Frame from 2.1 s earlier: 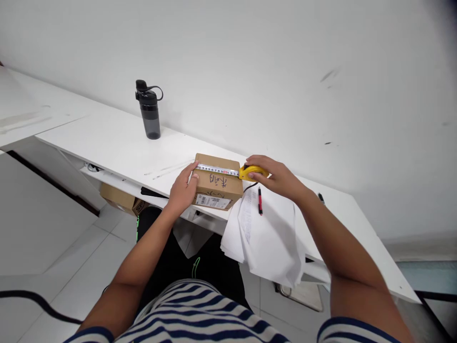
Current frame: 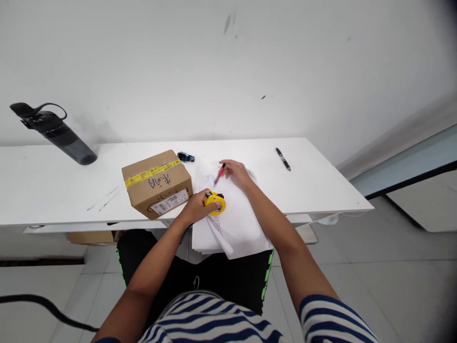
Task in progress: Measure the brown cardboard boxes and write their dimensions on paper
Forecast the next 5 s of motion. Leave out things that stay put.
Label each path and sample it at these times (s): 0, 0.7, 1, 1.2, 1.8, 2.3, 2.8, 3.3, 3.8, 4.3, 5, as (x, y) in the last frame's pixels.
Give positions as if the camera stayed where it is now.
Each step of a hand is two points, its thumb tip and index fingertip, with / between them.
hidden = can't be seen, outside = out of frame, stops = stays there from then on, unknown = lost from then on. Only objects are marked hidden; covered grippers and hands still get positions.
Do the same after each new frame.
small brown cardboard box with yellow tape: (157, 185) (157, 185) (157, 185) (157, 185) (157, 185) (157, 185) (157, 185) (157, 185) (157, 185) (157, 185) (170, 195)
yellow tape measure: (215, 203) (215, 202) (215, 202) (216, 201) (214, 202) (215, 202) (216, 202) (215, 204) (214, 231) (132, 174) (164, 172)
red pen: (220, 173) (230, 174) (230, 173) (231, 173) (232, 173) (233, 174) (234, 173) (235, 176) (203, 189) stops
left hand: (219, 203)/(214, 201) (219, 204)/(216, 200) (220, 203)/(216, 199) (220, 203)/(216, 200) (219, 203)/(214, 202) (219, 204)/(214, 202) (220, 204)/(214, 202) (219, 204)/(213, 202) (219, 250)/(212, 215) (130, 204)/(113, 187) (138, 199)/(137, 184)
right hand: (221, 166)/(216, 167) (213, 172)/(218, 180) (214, 174)/(217, 181) (214, 173)/(217, 180) (215, 173)/(219, 180) (215, 173)/(219, 181) (216, 172)/(220, 180) (217, 170)/(219, 175) (215, 221)/(196, 196) (118, 194)/(142, 170) (158, 185)/(172, 168)

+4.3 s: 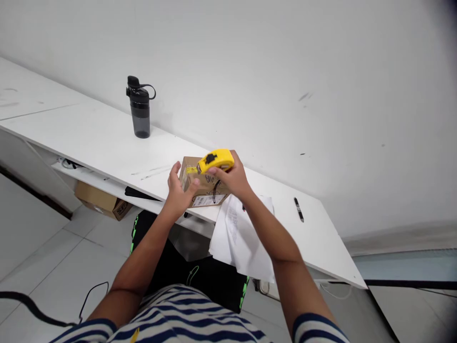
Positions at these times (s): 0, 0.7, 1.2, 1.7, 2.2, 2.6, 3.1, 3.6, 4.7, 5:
small brown cardboard box with yellow tape: (204, 185) (211, 190) (212, 185) (210, 189) (206, 185) (202, 185) (206, 184) (204, 186) (206, 184) (202, 182)
yellow tape measure: (217, 161) (223, 170) (258, 187) (205, 164) (217, 148) (216, 166) (224, 159) (216, 164) (218, 160) (217, 148)
left hand: (198, 182)/(180, 163) (192, 181)/(194, 169) (192, 178)/(194, 167) (198, 184)/(187, 166) (197, 167)/(190, 158) (197, 168)/(191, 160) (197, 168)/(191, 159) (198, 169)/(192, 161) (196, 169)/(189, 160) (186, 174)/(180, 164)
right hand: (208, 170)/(218, 162) (215, 178)/(229, 170) (250, 193)/(264, 191) (199, 171)/(211, 168) (210, 149)/(221, 135) (213, 168)/(217, 158) (218, 159)/(224, 148) (212, 166)/(217, 156) (212, 162)/(217, 149) (213, 151)/(223, 133)

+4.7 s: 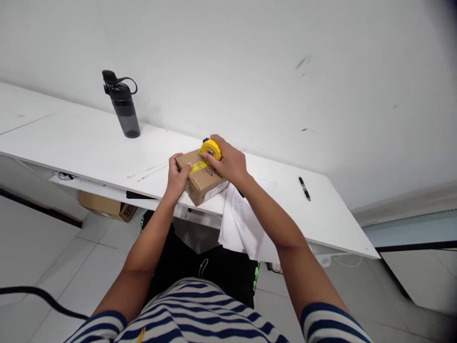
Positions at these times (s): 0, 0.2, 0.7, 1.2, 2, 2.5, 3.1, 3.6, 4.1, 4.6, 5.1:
small brown cardboard box with yellow tape: (202, 178) (197, 177) (179, 185) (191, 193) (200, 195) (206, 184) (203, 185) (197, 198) (193, 178) (200, 155) (201, 156)
yellow tape measure: (211, 151) (206, 138) (184, 154) (178, 155) (206, 165) (259, 194) (247, 182) (192, 164) (248, 161) (271, 175) (285, 184)
left hand: (189, 163)/(182, 155) (179, 171)/(172, 160) (147, 166)/(152, 156) (172, 173)/(170, 155) (181, 173)/(185, 161) (181, 169)/(184, 158) (181, 170)/(184, 159) (180, 173)/(184, 161) (170, 178)/(178, 168) (175, 144)/(172, 135) (180, 145)/(184, 134)
right hand: (205, 153)/(208, 138) (203, 142)/(212, 120) (182, 162)/(185, 140) (180, 163)/(175, 141) (199, 169)/(194, 154) (247, 199)/(242, 182) (235, 190)/(235, 166) (193, 170)/(195, 146) (241, 165)/(253, 149) unknown

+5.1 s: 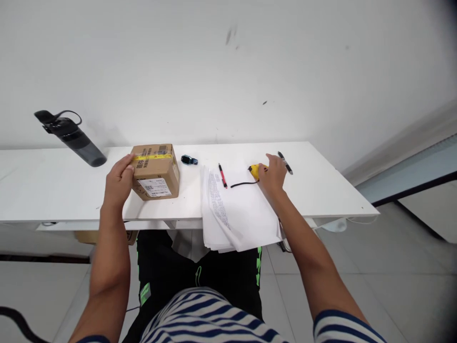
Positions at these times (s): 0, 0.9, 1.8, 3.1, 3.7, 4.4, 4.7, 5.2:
small brown cardboard box with yellow tape: (155, 171) (155, 171) (155, 170) (154, 173) (154, 172) (151, 180) (155, 184) (164, 189)
yellow tape measure: (256, 171) (258, 172) (258, 172) (258, 172) (258, 172) (254, 177) (253, 178) (201, 147)
red pen: (223, 176) (235, 170) (226, 172) (220, 170) (215, 172) (149, 214) stops
left hand: (132, 167)/(133, 155) (130, 169)/(136, 157) (131, 169)/(136, 157) (129, 169)/(134, 158) (129, 169)/(133, 159) (128, 174)/(134, 164) (132, 174)/(141, 165) (139, 181)/(146, 170)
right hand: (258, 164)/(262, 155) (227, 161)/(221, 171) (215, 175)/(219, 182) (215, 174)/(220, 182) (216, 175)/(221, 183) (245, 166)/(250, 159) (252, 171)/(263, 174) (204, 145)/(214, 131)

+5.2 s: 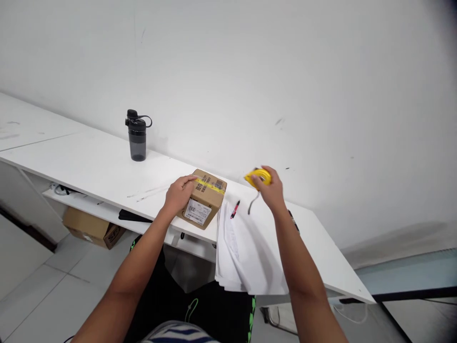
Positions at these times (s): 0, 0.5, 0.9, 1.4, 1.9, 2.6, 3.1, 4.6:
small brown cardboard box with yellow tape: (204, 198) (201, 203) (203, 198) (202, 198) (208, 203) (200, 211) stops
yellow tape measure: (258, 178) (194, 171) (234, 189) (223, 181) (208, 164) (204, 169) (204, 171) (213, 179)
left hand: (189, 183)/(195, 178) (188, 183)/(186, 169) (188, 183)/(191, 173) (188, 183)/(191, 173) (192, 187)/(177, 174) (201, 186)/(198, 168) (203, 184)/(203, 180) (204, 183)/(203, 177)
right hand: (250, 178)/(258, 170) (192, 172)/(191, 162) (228, 192)/(226, 181) (216, 185)/(216, 172) (204, 163)/(205, 149) (201, 169)/(203, 147) (200, 171)/(202, 151) (206, 182)/(207, 164)

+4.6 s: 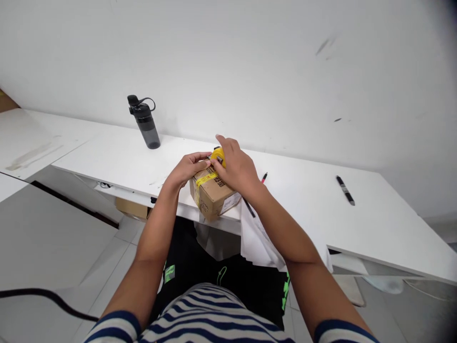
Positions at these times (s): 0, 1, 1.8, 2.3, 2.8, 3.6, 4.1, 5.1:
small brown cardboard box with yellow tape: (214, 193) (218, 185) (220, 193) (220, 187) (219, 184) (216, 189) (216, 168) (216, 168)
yellow tape measure: (218, 157) (238, 153) (201, 164) (244, 169) (265, 172) (205, 162) (265, 264) (261, 211)
red pen: (264, 178) (264, 178) (264, 178) (264, 178) (264, 178) (264, 178) (264, 178) (288, 188)
left hand: (214, 162)/(214, 154) (196, 175)/(186, 163) (201, 185)/(193, 165) (200, 184)/(196, 168) (199, 182)/(195, 167) (200, 169)/(191, 155) (288, 297)/(286, 235) (271, 218)/(260, 213)
right hand: (215, 160)/(214, 139) (247, 144)/(244, 144) (202, 171)/(189, 150) (241, 178)/(233, 152) (260, 180)/(257, 151) (209, 171)/(192, 155) (257, 276)/(248, 228) (269, 177)/(269, 185)

